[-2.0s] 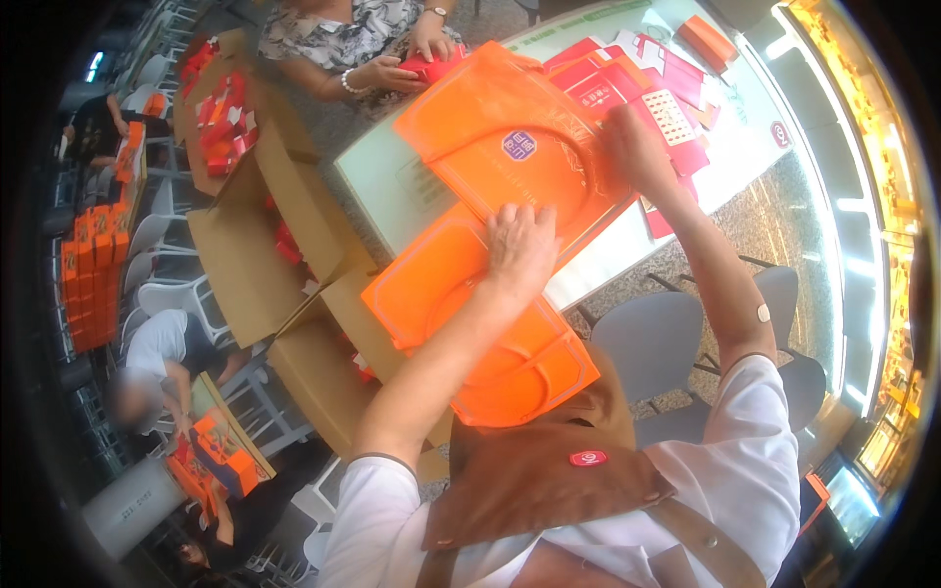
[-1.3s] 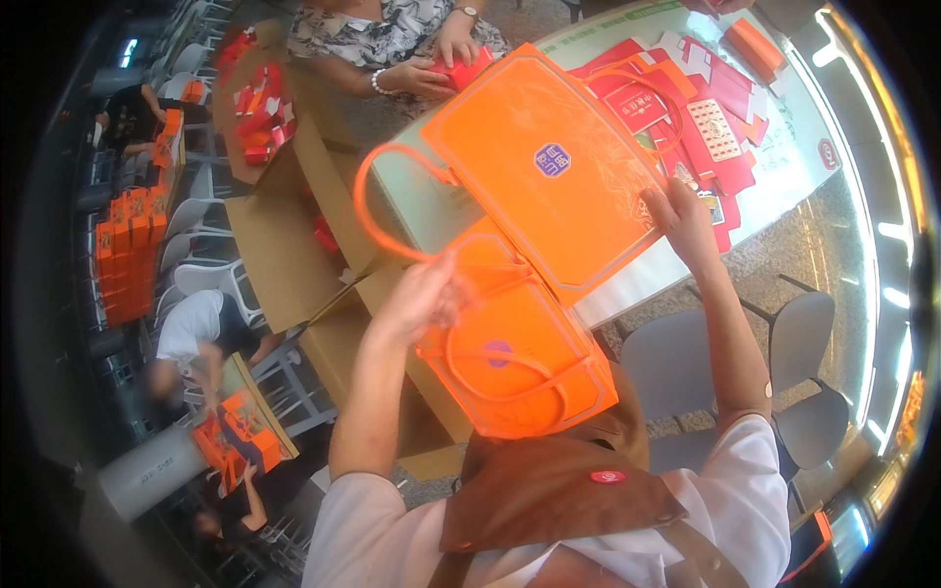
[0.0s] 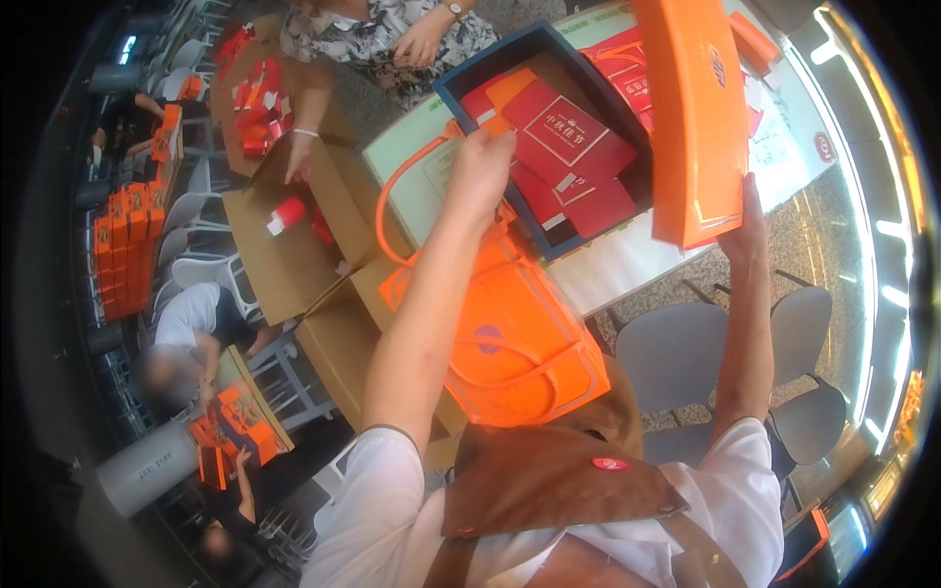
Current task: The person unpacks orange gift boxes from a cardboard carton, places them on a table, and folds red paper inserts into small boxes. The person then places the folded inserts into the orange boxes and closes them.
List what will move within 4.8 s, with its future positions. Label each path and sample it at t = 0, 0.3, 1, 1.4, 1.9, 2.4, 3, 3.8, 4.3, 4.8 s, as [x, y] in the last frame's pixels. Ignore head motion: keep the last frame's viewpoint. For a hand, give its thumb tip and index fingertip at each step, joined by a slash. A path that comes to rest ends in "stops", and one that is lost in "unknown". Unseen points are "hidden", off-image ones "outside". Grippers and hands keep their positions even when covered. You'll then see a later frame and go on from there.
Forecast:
orange gift box lid: [698, 115] [697, 111] [705, 175] [727, 196] [778, 216] [773, 222] [669, 209] [575, 144] [559, 138] [539, 136]
blue gift box base with orange handles: [547, 143] [520, 173] stops
stack of flat red cartons with gold print: [556, 147] [556, 145] [537, 169] [539, 162] [645, 104] [717, 135] stops
left hand: [509, 133]/[509, 135] [547, 119]/[520, 96] [569, 170]/[567, 130] [531, 150]/[547, 142] [670, 26]/[678, 25] [589, 109]/[580, 103] [421, 209]/[406, 193] [418, 314]/[395, 307] [418, 310]/[399, 301] [416, 309]/[404, 306]
right hand: [749, 175]/[718, 159] [732, 195]/[702, 172] [747, 247]/[722, 227] [760, 267]/[738, 246] [774, 297]/[757, 272] [774, 304]/[755, 279] [734, 281]/[715, 261] [672, 171]/[678, 181] [662, 161]/[664, 176] [653, 231]/[656, 227]

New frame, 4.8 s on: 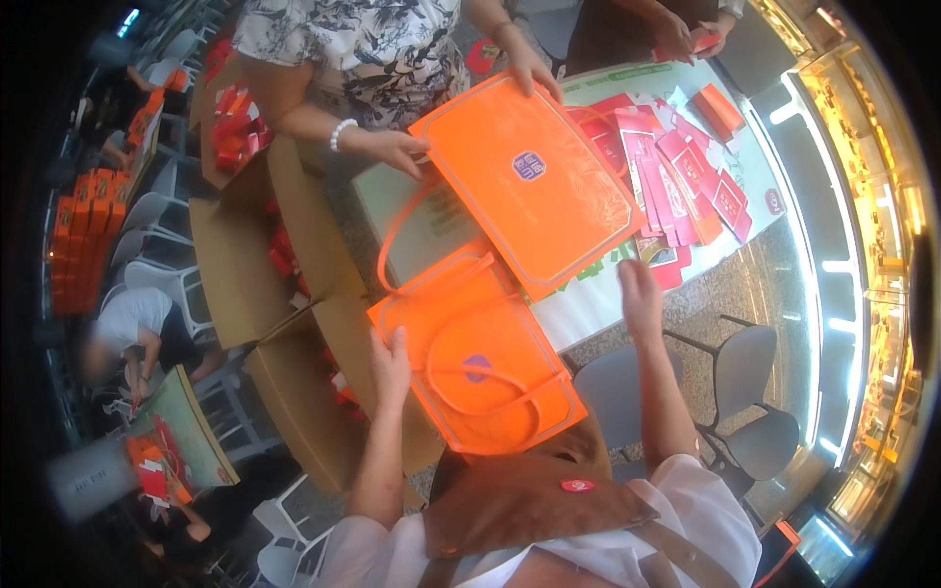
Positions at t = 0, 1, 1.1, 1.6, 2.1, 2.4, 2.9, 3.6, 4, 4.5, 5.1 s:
orange gift box lid: [475, 356] [478, 349] [478, 347] [481, 349] [484, 351] [479, 352] [487, 341] [493, 334] [505, 319] [683, 248] [663, 254]
left hand: [399, 327]/[384, 324] [434, 361]/[424, 357] [429, 358]/[420, 355] [421, 372]/[408, 371] [390, 367]/[385, 358] [443, 375]/[430, 367] [443, 360]/[435, 347] [407, 247]/[408, 254] [392, 215]/[396, 221] [472, 227]/[458, 220] [485, 256]/[439, 249]
right hand: [622, 267]/[623, 264] [565, 393]/[560, 370] [570, 378]/[573, 359] [577, 356]/[584, 357] [562, 355]/[570, 337] [531, 355]/[547, 324] [547, 332]/[556, 315] [562, 399]/[578, 389] [596, 394]/[598, 383] [730, 352]/[713, 335] [707, 356]/[692, 342]

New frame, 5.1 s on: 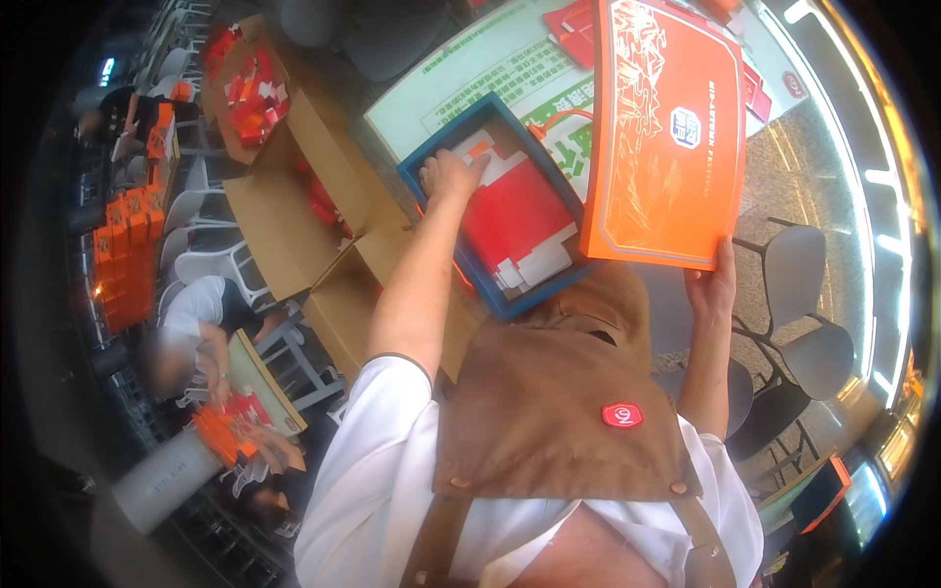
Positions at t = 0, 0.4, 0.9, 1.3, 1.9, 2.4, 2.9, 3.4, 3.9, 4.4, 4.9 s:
orange gift box lid: [669, 132] [659, 129] [660, 124] [659, 122] [665, 121] [736, 121] [643, 132] [528, 188] [523, 202] [525, 200] [512, 206]
blue gift box base with orange handles: [504, 206] [504, 206] [504, 206] [504, 206] [504, 206] [504, 206] [504, 206] [434, 213] hidden hidden hidden
stack of flat red cartons with white flaps: [512, 210] [512, 216] [511, 215] [514, 220] [476, 189] [569, 54] [621, 85] stops
left hand: [487, 157]/[444, 161] [487, 151]/[443, 160] [478, 164]/[463, 180] [472, 157]/[464, 168] [459, 189]/[449, 172] [532, 28]/[535, 26] [443, 185]/[429, 174] [472, 245]/[457, 219] [495, 253]/[473, 234] [505, 254]/[481, 243] [502, 260]/[492, 262]
right hand: [728, 236]/[711, 220] [719, 227]/[703, 214] [722, 214]/[706, 204] [721, 206]/[706, 198] [728, 206]/[712, 195] [772, 230]/[758, 212] [715, 222]/[696, 203] [624, 217]/[617, 207] [618, 238]/[612, 218] [620, 250]/[620, 222] [606, 237]/[615, 211]

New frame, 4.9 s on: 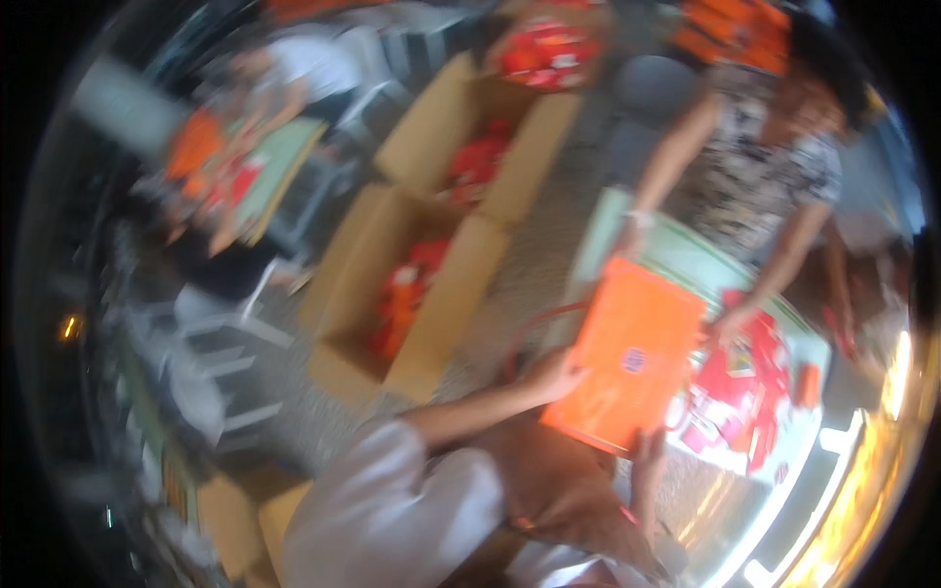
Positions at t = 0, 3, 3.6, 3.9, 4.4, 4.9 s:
small folded red box with white flap: hidden hidden [702, 272] [702, 272] [702, 272] [648, 292]
right hand: [644, 432]/[656, 424] [478, 496]/[477, 498] [580, 505]/[576, 507] [703, 429]/[702, 430] [732, 369]/[736, 361] [697, 371]/[696, 363]

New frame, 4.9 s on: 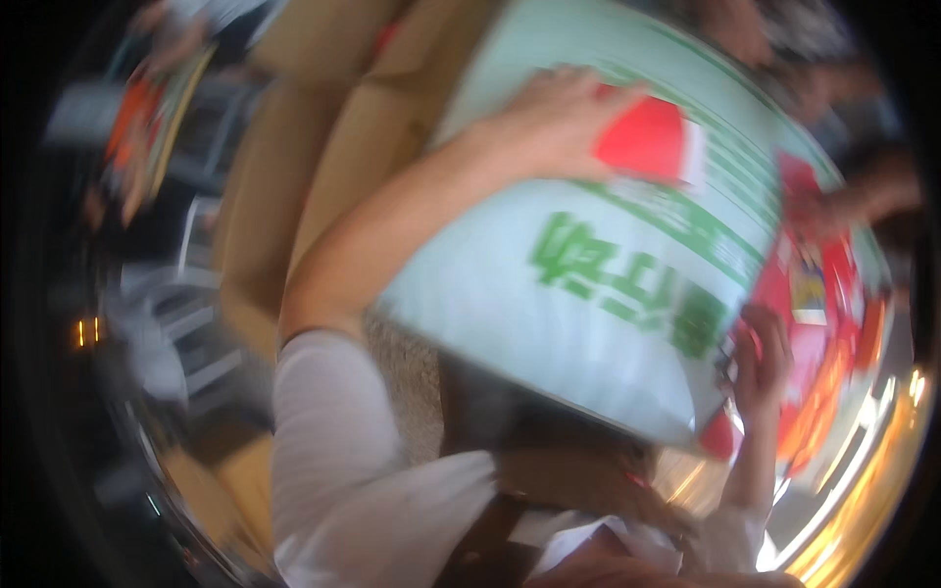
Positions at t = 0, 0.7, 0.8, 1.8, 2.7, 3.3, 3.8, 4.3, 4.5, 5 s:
small folded red box with white flap: [647, 140] [223, 355] [273, 366] hidden hidden hidden hidden hidden hidden hidden
red paper carton with white flaps: hidden hidden hidden [785, 300] [730, 358] [720, 416] [677, 403] [669, 398] [656, 374] [722, 342]
left hand: [610, 174]/[639, 87] [297, 277]/[253, 244] [367, 285]/[330, 242] [735, 322]/[749, 285] [672, 321]/[692, 301] [680, 483]/[710, 394] [648, 432]/[668, 390] [633, 420]/[646, 378] [622, 387]/[630, 356] [601, 379]/[608, 362]
right hand: [748, 332]/[748, 314] [757, 433]/[763, 420] [776, 420]/[783, 407] [790, 331]/[787, 325] [779, 429]/[754, 361] [742, 435]/[729, 356] [695, 421]/[711, 368] [724, 400]/[724, 364] [686, 406]/[695, 366] [745, 372]/[750, 329]

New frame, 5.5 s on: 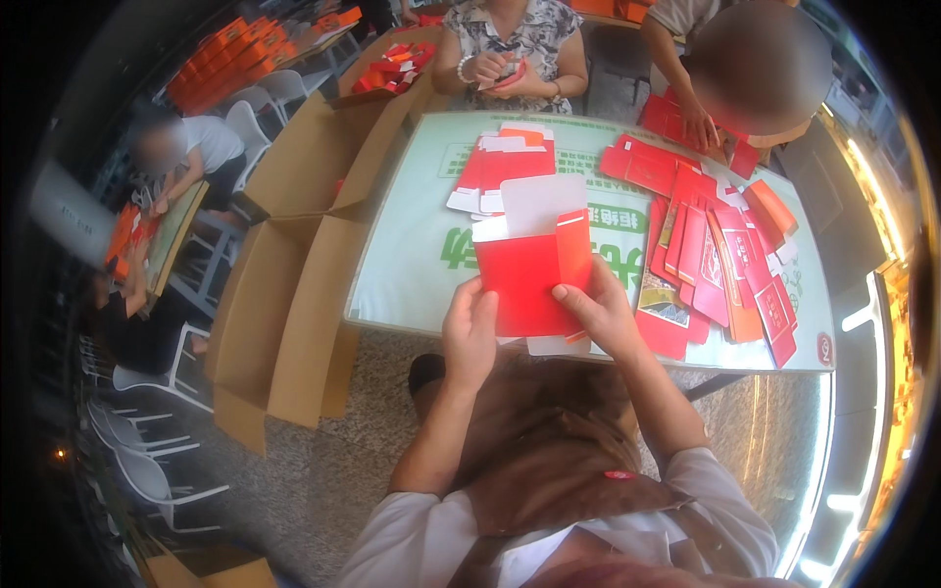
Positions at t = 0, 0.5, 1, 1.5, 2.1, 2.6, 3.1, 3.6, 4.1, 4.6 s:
red paper carton with white flaps: [534, 273] [538, 283] [526, 316] [541, 337] [557, 385] [534, 400] [561, 413] [562, 406] [548, 383] [531, 334]
left hand: [493, 293]/[493, 277] [500, 304]/[496, 284] [487, 303]/[478, 252] [512, 319]/[497, 276] [534, 358]/[525, 332] [497, 374]/[499, 362] [529, 379]/[533, 378] [545, 372]/[539, 331] [548, 346]/[542, 310] [535, 298]/[540, 288]
right hand: [558, 287]/[564, 256] [560, 291]/[582, 240] [557, 317]/[566, 255] [563, 303]/[570, 257] [579, 338]/[584, 314] [546, 360]/[546, 356] [583, 369]/[583, 376] [615, 312]/[606, 319] [582, 335]/[572, 313] [568, 287]/[550, 287]

